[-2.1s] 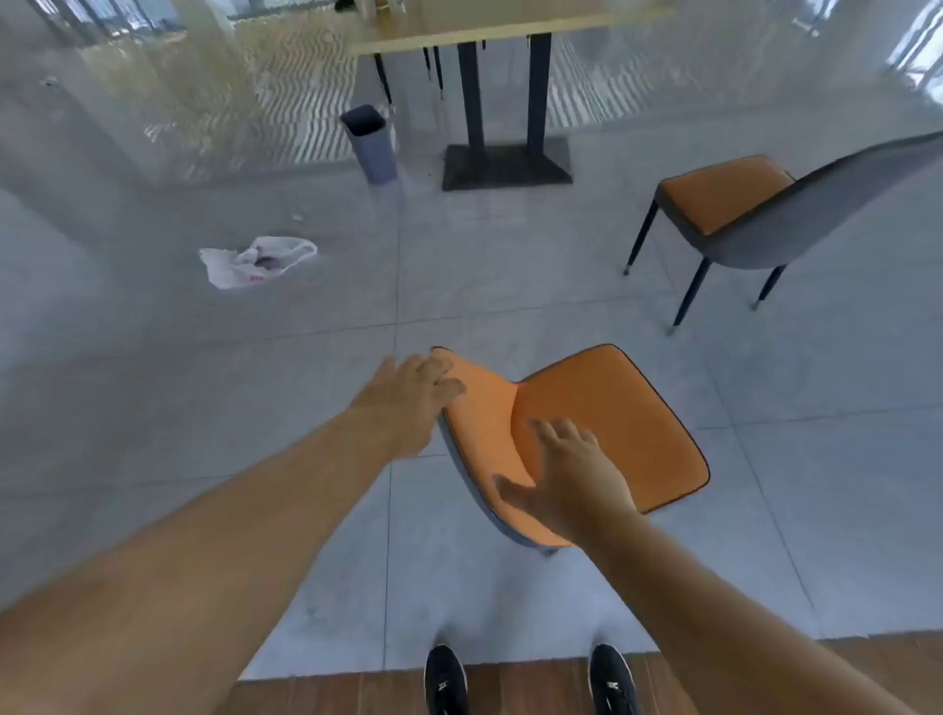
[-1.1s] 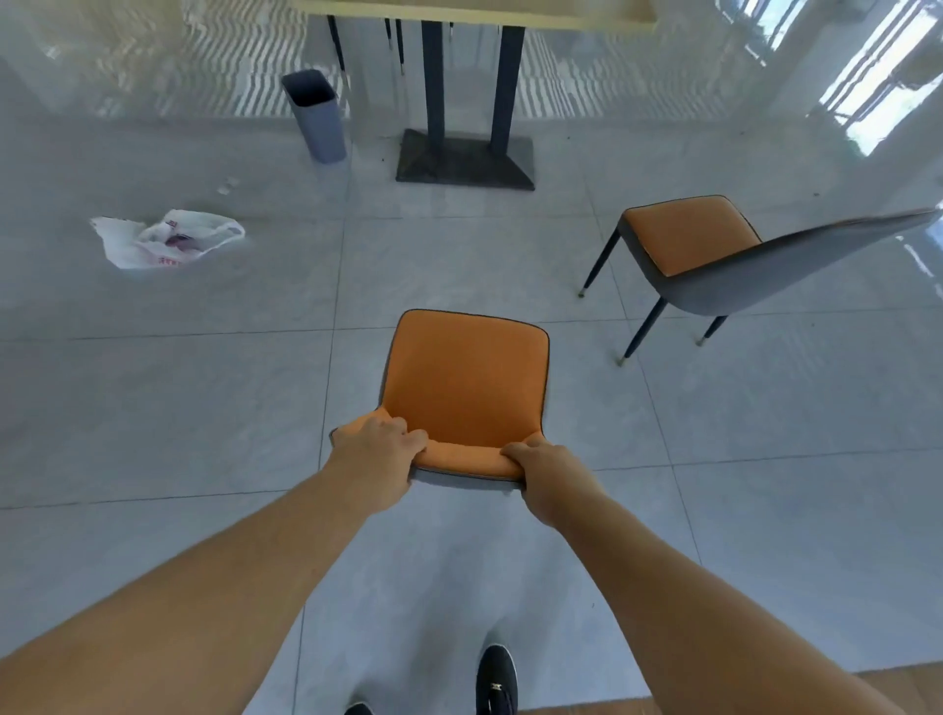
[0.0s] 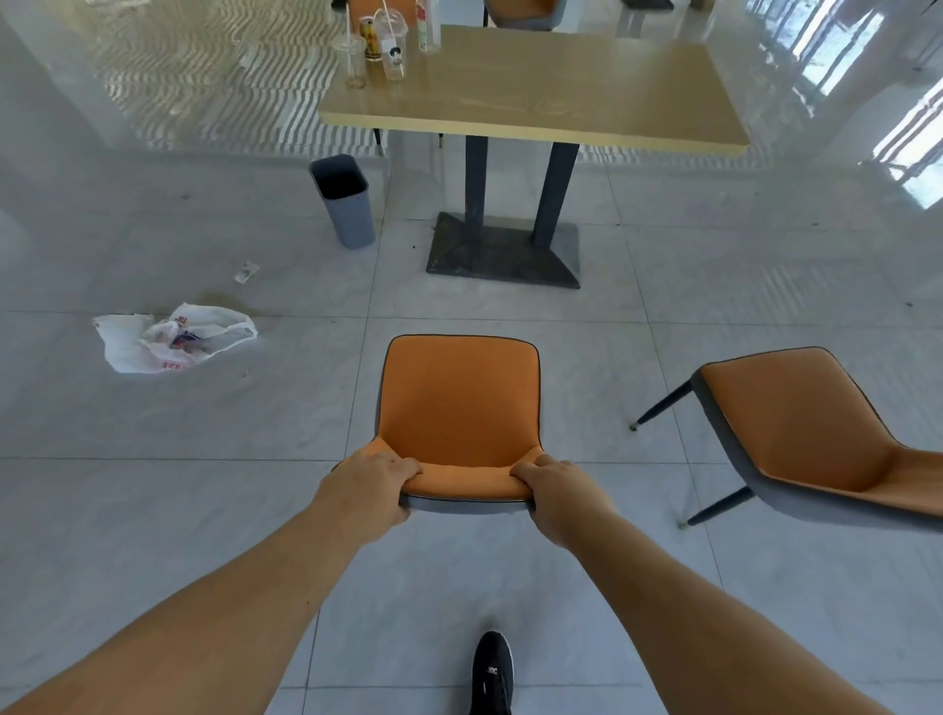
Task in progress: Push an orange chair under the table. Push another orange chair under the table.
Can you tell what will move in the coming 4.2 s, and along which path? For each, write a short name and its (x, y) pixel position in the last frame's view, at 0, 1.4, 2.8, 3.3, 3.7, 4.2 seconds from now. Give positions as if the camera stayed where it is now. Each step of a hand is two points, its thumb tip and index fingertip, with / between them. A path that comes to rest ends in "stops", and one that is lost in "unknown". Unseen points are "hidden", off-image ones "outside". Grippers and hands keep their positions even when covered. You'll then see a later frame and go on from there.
orange chair with grey back: (458, 420) (459, 232) hidden hidden hidden hidden
left hand: (416, 501)/(423, 467) (434, 195)/(437, 183) unknown
right hand: (532, 492)/(512, 481) (507, 201)/(497, 196) unknown

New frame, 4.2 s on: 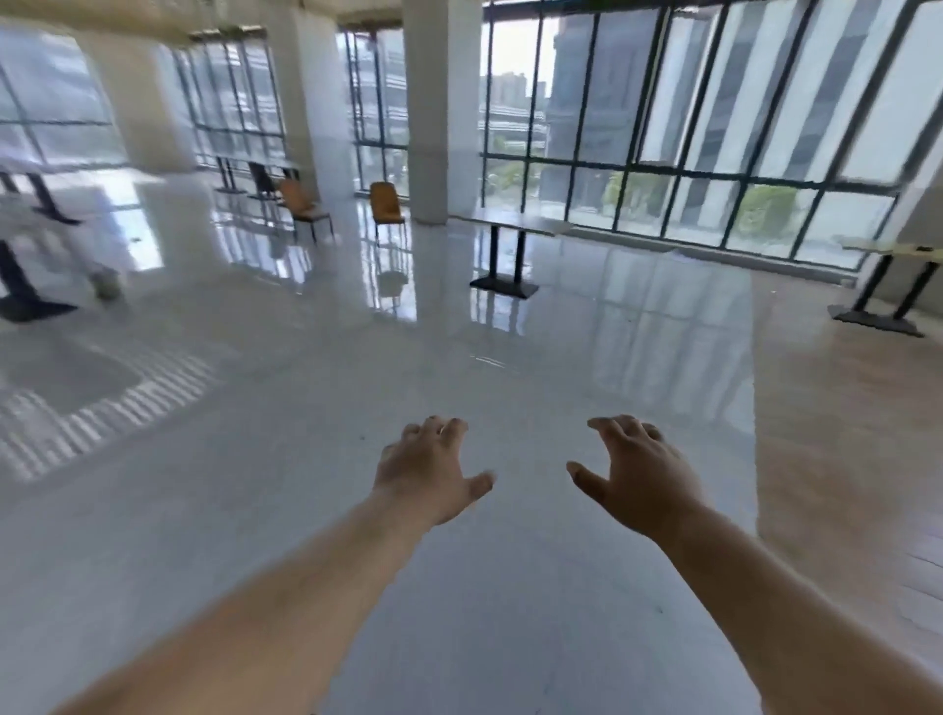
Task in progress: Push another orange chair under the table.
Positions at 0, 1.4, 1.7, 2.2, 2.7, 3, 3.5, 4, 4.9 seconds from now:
orange chair with grey back: (209, 705) (209, 705) outside outside outside outside outside outside outside
left hand: (495, 468)/(460, 421) (179, 714)/outside outside outside outside outside outside outside outside
right hand: (570, 460)/(591, 417) (223, 678)/(181, 662) (301, 700)/(268, 702) (212, 694)/(174, 714) (58, 700)/outside outside outside outside outside

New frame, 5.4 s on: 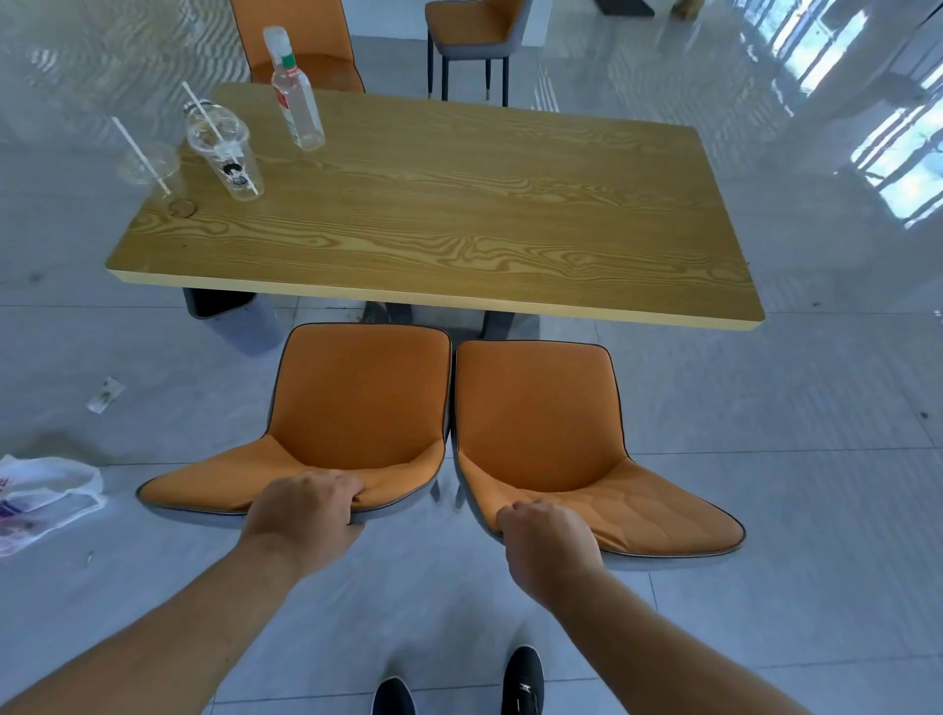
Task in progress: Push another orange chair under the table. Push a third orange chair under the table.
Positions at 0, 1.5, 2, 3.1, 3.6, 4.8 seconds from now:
orange chair with grey back: (342, 420) (188, 390) hidden hidden hidden hidden

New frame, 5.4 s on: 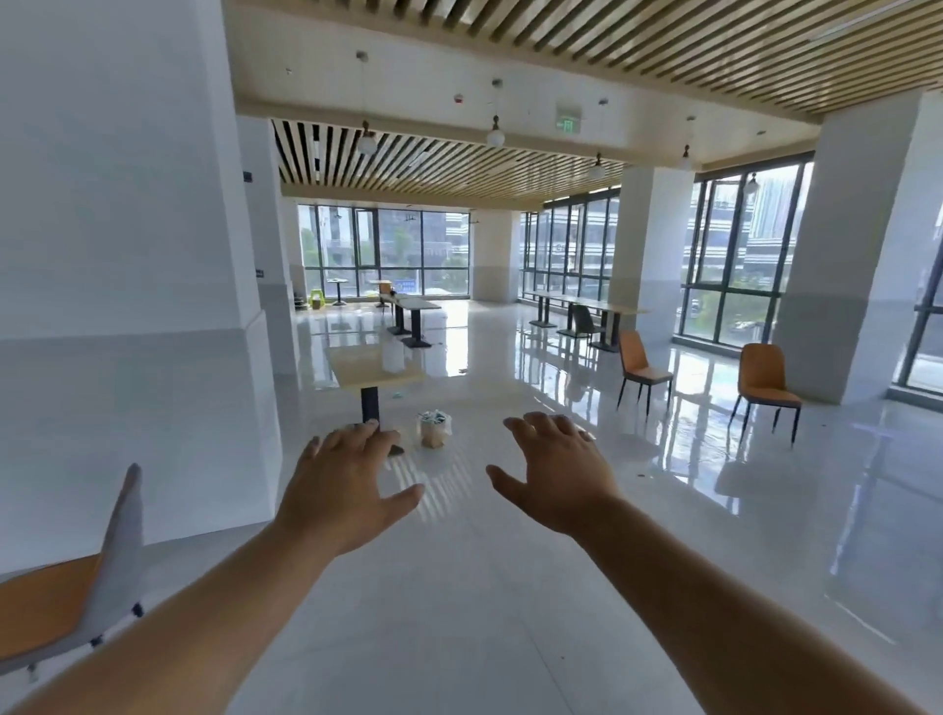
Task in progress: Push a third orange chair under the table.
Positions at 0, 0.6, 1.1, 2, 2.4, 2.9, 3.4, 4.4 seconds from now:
orange chair with grey back: (74, 590) (74, 590) (74, 590) (74, 590) (74, 590) (74, 590) (74, 590) (31, 637)
left hand: (422, 484)/(398, 429) (326, 401)/(298, 376) (265, 353)/(245, 338) (239, 326)/(217, 318) (177, 324)/(153, 319) (112, 367)/(79, 369) (140, 466)/(107, 492) (109, 554)/(108, 549)
right hand: (489, 467)/(508, 419) (367, 385)/(374, 364) (308, 337)/(316, 320) (258, 319)/(259, 308) (202, 317)/(201, 307) (125, 348)/(116, 342) (140, 460)/(113, 471) (73, 545)/(61, 555)

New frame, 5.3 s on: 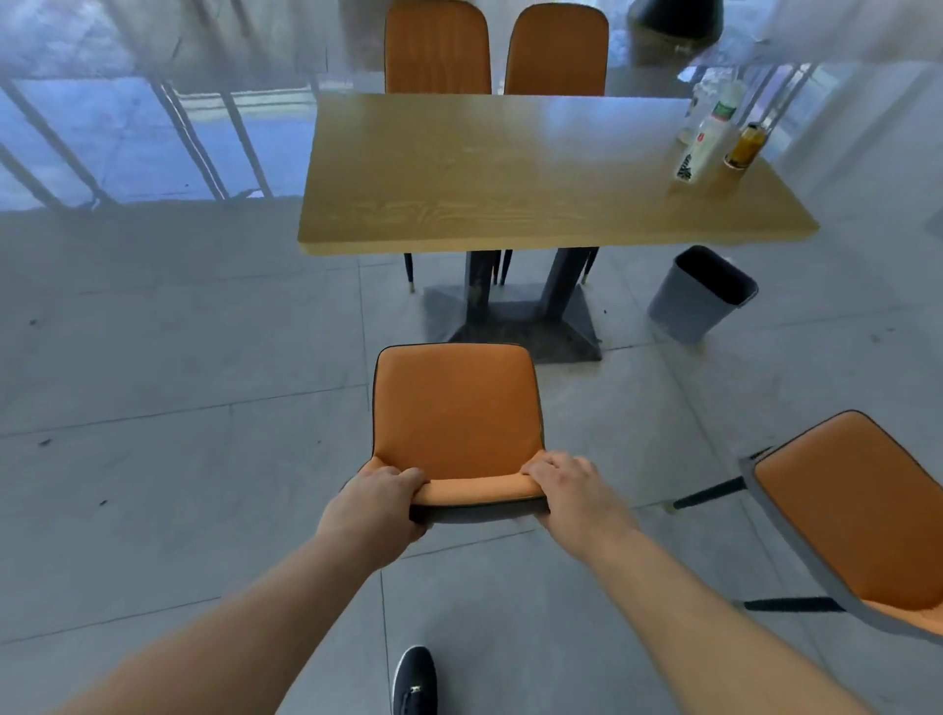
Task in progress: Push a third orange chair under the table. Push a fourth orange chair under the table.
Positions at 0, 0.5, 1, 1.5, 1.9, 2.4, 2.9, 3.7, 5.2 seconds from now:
orange chair with grey back: (457, 427) (450, 352) (430, 362) stops
orange chair with grey back: (855, 523) (855, 523) (855, 523) (855, 523) (855, 523) (855, 523) (855, 523) (855, 523) (711, 415)
left hand: (435, 510)/(432, 487) (430, 378)/(427, 359) (620, 360)/(580, 301) outside unknown
right hand: (543, 502)/(523, 473) (522, 370)/(514, 351) (644, 352)/(677, 295) outside unknown

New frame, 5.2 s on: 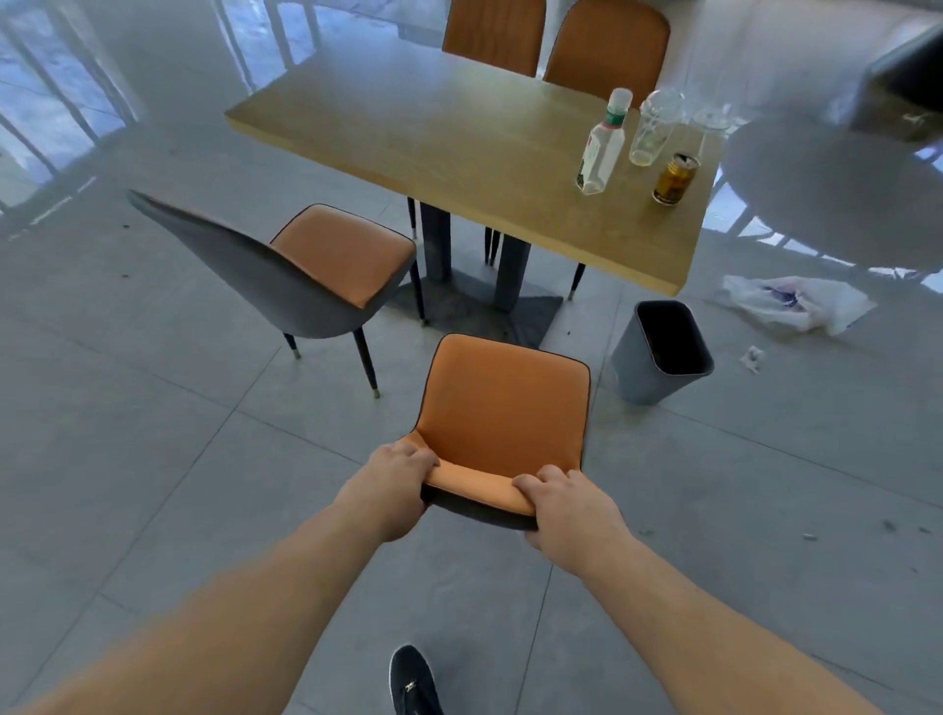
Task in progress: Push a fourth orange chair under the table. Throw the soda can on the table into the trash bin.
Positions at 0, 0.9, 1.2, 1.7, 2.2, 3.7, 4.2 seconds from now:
orange chair with grey back: (498, 427) (462, 339) (467, 347) (462, 344) (459, 340) hidden hidden
left hand: (429, 487)/(439, 461) (316, 284)/(337, 259) (242, 241)/(245, 239) (248, 252)/(242, 253) (263, 258)/(258, 258) outside outside
right hand: (522, 522)/(512, 479) (383, 337)/(402, 314) (322, 295)/(337, 284) (321, 301)/(322, 295) (319, 293)/(323, 292) outside outside

